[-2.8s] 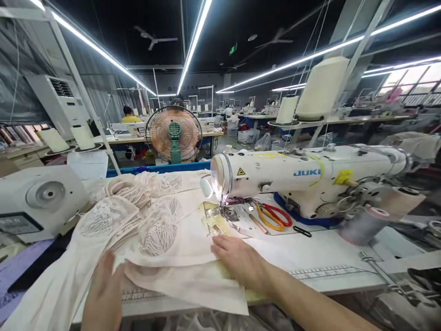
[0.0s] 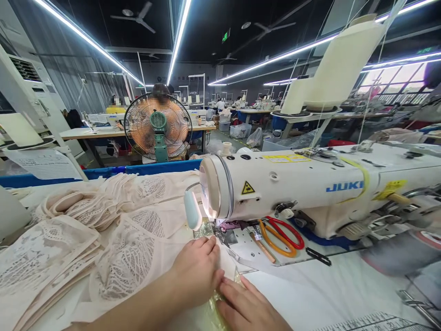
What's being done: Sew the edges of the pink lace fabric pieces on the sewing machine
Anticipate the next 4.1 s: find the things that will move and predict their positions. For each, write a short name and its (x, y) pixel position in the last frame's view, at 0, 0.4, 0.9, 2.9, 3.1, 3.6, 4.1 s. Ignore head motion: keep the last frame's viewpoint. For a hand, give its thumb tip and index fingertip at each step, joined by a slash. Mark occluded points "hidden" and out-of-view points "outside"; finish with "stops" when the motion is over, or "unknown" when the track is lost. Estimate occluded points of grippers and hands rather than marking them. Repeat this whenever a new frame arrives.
pink lace fabric piece: (136, 261) (142, 260) (145, 256) outside outside (163, 271) (158, 270)
left hand: (221, 270)/(219, 245) (207, 265)/(215, 255) (204, 276)/(215, 262) (116, 288)/(131, 282) (111, 278)/(118, 285) (205, 233)/(204, 230) (209, 262)/(215, 252)
right hand: (227, 306)/(217, 303) (215, 317)/(208, 282) (238, 319)/(231, 294) outside (273, 321)/(266, 324) (200, 310)/(210, 282) (207, 307)/(200, 271)

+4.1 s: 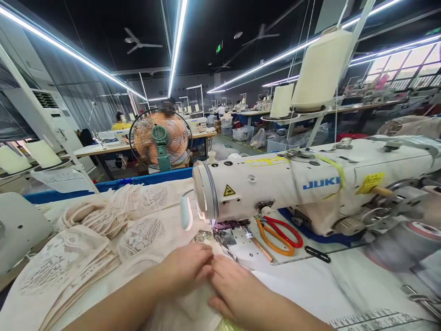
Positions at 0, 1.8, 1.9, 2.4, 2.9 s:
pink lace fabric piece: (162, 271) (165, 257) (164, 256) (161, 260) (161, 258)
left hand: (208, 263)/(215, 254) (215, 265)/(218, 248) (215, 264)/(217, 247) (218, 282)/(220, 269) (216, 265)/(221, 262)
right hand: (207, 305)/(201, 272) (239, 285)/(225, 280) (240, 283)/(226, 276) (228, 298)/(224, 269) (228, 306)/(225, 272)

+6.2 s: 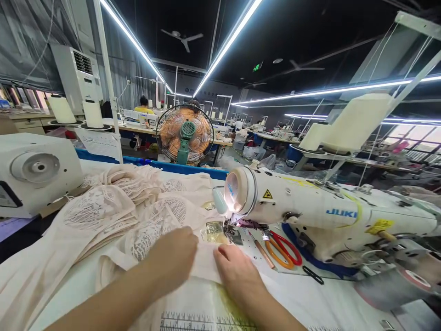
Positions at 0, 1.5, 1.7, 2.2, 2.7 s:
pink lace fabric piece: (146, 245) (164, 236) (163, 233) (169, 231) (174, 228)
right hand: (224, 261)/(216, 260) (233, 296)/(229, 274) (229, 290)/(225, 267) (234, 296)/(228, 277) (259, 294)/(249, 280)

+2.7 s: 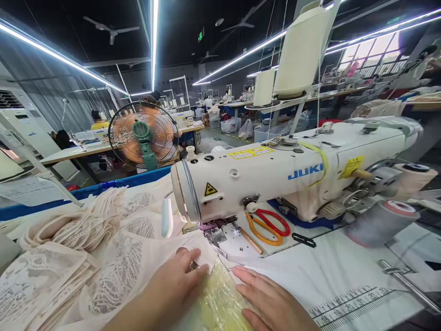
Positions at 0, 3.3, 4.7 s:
pink lace fabric piece: (131, 270) (161, 276) (149, 260)
left hand: (196, 283)/(208, 269) (193, 241)/(196, 243) (200, 262)/(204, 243)
right hand: (248, 305)/(235, 291) outside/(178, 294) (218, 302)/(216, 277)

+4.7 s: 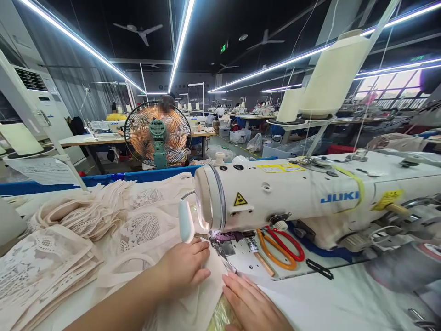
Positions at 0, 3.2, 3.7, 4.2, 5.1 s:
pink lace fabric piece: (150, 259) (145, 235) stops
pink lace fabric piece: hidden hidden hidden outside (126, 286)

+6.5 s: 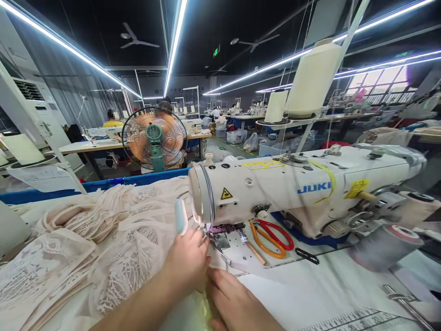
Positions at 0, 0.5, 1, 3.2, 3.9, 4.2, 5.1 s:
pink lace fabric piece: (132, 274) (138, 269) (137, 265) (141, 301) (168, 281) (146, 275) (145, 273)
left hand: (206, 256)/(207, 250) (199, 281)/(212, 273) (195, 274)/(209, 269) (100, 262)/(105, 269) (194, 222)/(192, 222) (204, 273)/(211, 261) (207, 268)/(210, 251)
right hand: (211, 323)/(203, 286) (222, 329)/(213, 311) (254, 309)/(245, 303) (224, 316)/(217, 318) (194, 321)/(189, 294) (201, 314)/(193, 291) (228, 299)/(218, 286)

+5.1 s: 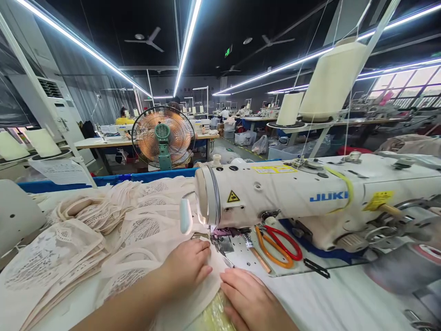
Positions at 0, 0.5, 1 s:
pink lace fabric piece: (148, 268) (148, 264) (147, 259)

